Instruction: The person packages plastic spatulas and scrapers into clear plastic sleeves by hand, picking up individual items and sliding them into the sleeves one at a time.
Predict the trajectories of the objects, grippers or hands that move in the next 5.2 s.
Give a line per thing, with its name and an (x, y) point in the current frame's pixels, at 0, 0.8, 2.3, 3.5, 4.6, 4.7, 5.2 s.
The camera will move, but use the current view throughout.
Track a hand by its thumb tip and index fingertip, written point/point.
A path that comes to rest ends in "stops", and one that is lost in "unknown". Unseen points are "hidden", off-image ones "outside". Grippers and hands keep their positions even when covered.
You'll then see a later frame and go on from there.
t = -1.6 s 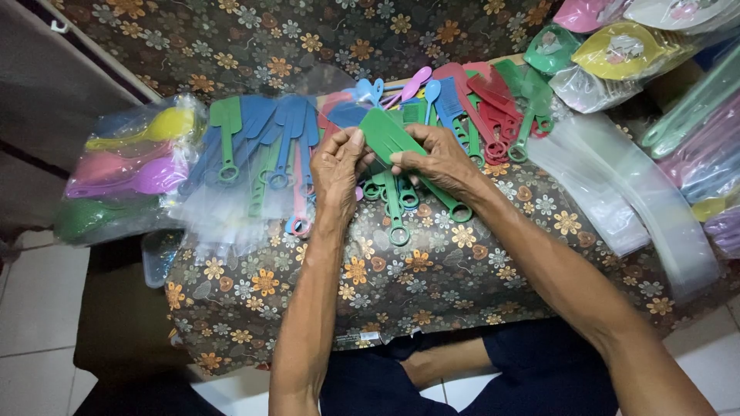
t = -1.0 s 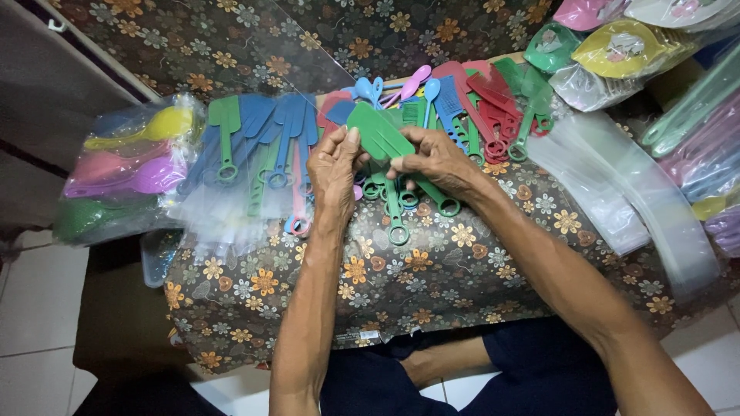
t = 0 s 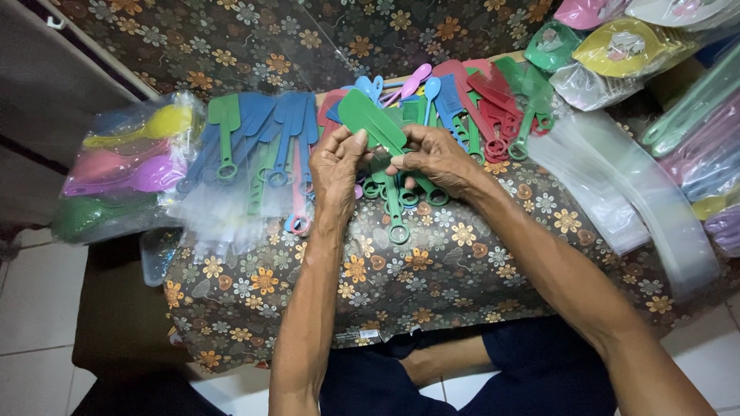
green plastic spatula: (388, 141) (382, 132) (362, 116) (350, 107) (331, 95) (334, 100) (333, 104)
clear plastic sleeve: (321, 75) (330, 76) (326, 85) (325, 89) (310, 81) (308, 82) (316, 93)
right hand: (391, 163)/(384, 144) (392, 163)/(381, 137) (397, 156)/(390, 139) (398, 148)/(388, 134) (398, 143)/(399, 123) (397, 140)/(397, 122) (398, 130)/(407, 130)

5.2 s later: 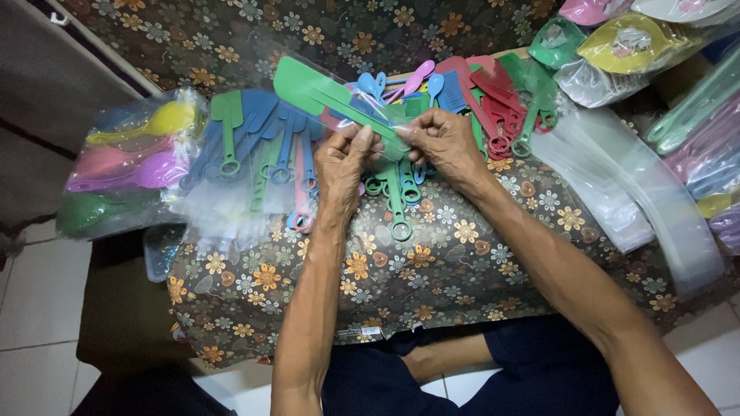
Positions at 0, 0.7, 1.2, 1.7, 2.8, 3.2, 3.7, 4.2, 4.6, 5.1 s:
green plastic spatula: (334, 102) (324, 117) (336, 120) (337, 118) (352, 113) (346, 130) (337, 134) (317, 142) (316, 141) (309, 143)
clear plastic sleeve: (318, 90) (309, 112) (319, 119) (321, 118) (335, 116) (331, 135) (325, 138) (315, 139) stops
left hand: (368, 127)/(368, 129) (358, 124)/(363, 133) (354, 122)/(360, 125) (345, 119)/(362, 125) (325, 117)/(353, 128) (333, 123)/(333, 123) (349, 127)/(341, 114) (355, 125)/(346, 117) (356, 124)/(349, 118) (360, 122)/(352, 114)
right hand: (400, 127)/(410, 128) (404, 124)/(400, 111) (413, 116)/(419, 106) (414, 111)/(416, 101) (420, 104)/(436, 99) (424, 103)/(426, 93) (409, 114)/(422, 100) (400, 128)/(398, 116) (400, 131)/(399, 121) (392, 139)/(393, 128)

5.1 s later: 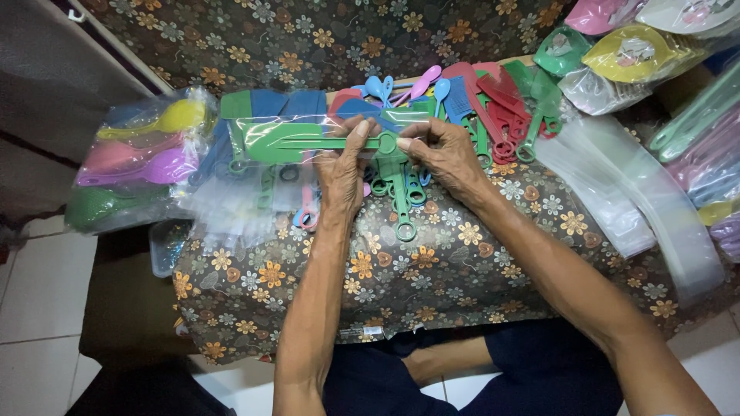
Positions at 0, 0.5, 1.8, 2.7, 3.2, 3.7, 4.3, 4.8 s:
green plastic spatula: (317, 143) (314, 141) (389, 105) (288, 156) stops
clear plastic sleeve: (319, 138) (317, 137) (390, 112) (289, 168) stops
left hand: (369, 124)/(360, 116) (367, 124)/(360, 115) (423, 164)/(405, 137) (416, 160)/(409, 148) (410, 156)/(409, 148) (407, 152)/(406, 144) (371, 128)/(376, 121) (390, 137)/(393, 123)
right hand: (400, 141)/(400, 131) (398, 143)/(397, 135) (403, 134)/(388, 113) (512, 170)/(511, 145) (610, 149)/(621, 172) (621, 136)/(623, 160) (410, 110)/(407, 114) (426, 121)/(434, 123)

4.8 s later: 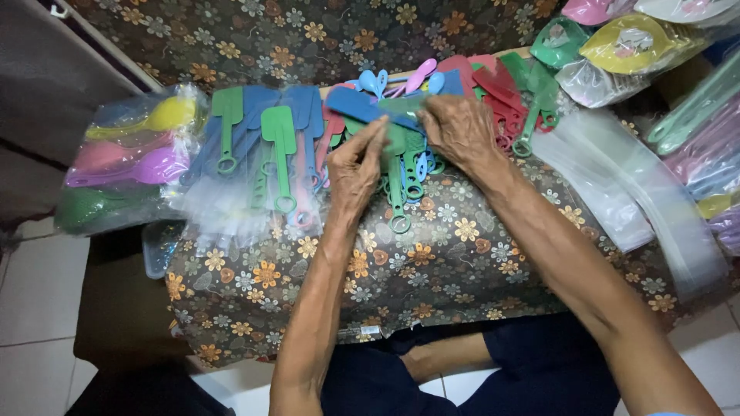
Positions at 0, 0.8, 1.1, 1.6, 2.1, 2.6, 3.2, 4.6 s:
clear plastic sleeve: (395, 116) (384, 92) (387, 90) (402, 139) (399, 145) (338, 119) (382, 118) (340, 102)
left hand: (385, 133)/(388, 118) (385, 133)/(388, 113) (384, 130)/(384, 107) (385, 162)/(397, 153) (360, 152)/(385, 167) (274, 132)/(319, 110) (338, 127)/(383, 163) (309, 129)/(300, 92)
right hand: (422, 116)/(430, 118) (395, 139)/(396, 138) (392, 137)/(399, 142) (430, 93)/(422, 83) (393, 127)/(408, 95) (382, 148)/(375, 128) (394, 111)/(389, 83) (405, 101)/(416, 103)

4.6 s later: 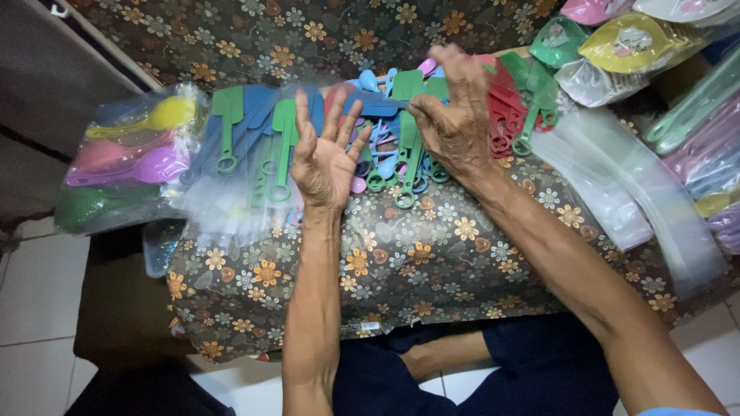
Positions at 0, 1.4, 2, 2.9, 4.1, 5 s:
clear plastic sleeve: (341, 102) (378, 115) (372, 107) (384, 109) (335, 102) (342, 93)
blue plastic spatula: (395, 105) (395, 105) (395, 105) (395, 105) (398, 120) (414, 119)
left hand: (310, 129)/(301, 92) (374, 130)/(355, 106) (383, 133)/(379, 121) (393, 143)/(388, 114) (340, 118)/(329, 112) (350, 124)/(348, 111)
right hand: (407, 101)/(417, 103) (392, 140)/(398, 142) (394, 136)/(400, 140) (395, 123)/(406, 139) (409, 130)/(411, 109) (417, 132)/(422, 74)

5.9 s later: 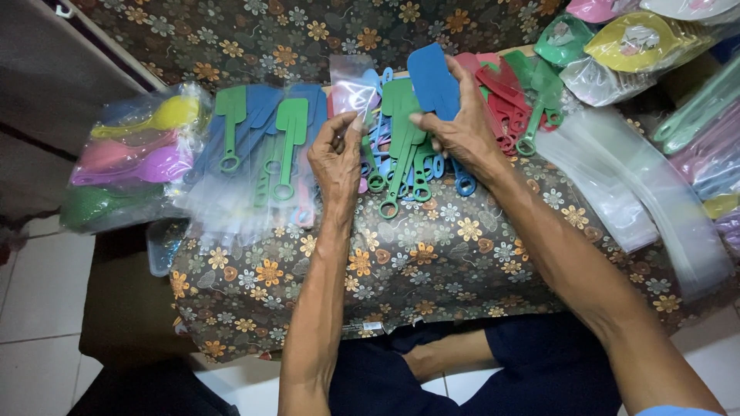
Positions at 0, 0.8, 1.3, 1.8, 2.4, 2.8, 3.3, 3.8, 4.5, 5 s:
clear plastic sleeve: (353, 90) (353, 84) (364, 88) (364, 89) (364, 89) (362, 88) (355, 88) (355, 92) (362, 95) (362, 105)
blue plastic spatula: (446, 116) (418, 162) (421, 166) (422, 170) (422, 171) (422, 170) (423, 164) (424, 160) (427, 163) (427, 152)
left hand: (362, 122)/(357, 112) (358, 118)/(355, 105) (365, 123)/(365, 108) (369, 123)/(367, 108) (368, 124)/(366, 107) (372, 124)/(367, 109) (369, 128)/(364, 106) (369, 144)/(368, 108) (370, 128)/(363, 103) (366, 129)/(350, 118)
right hand: (412, 112)/(444, 57) (405, 152)/(388, 134) (407, 159)/(381, 119) (407, 164)/(379, 126) (406, 166)/(375, 127) (408, 163)/(378, 126) (409, 157)/(385, 118) (411, 149)/(387, 106) (402, 150)/(391, 116) (408, 140)/(399, 115)

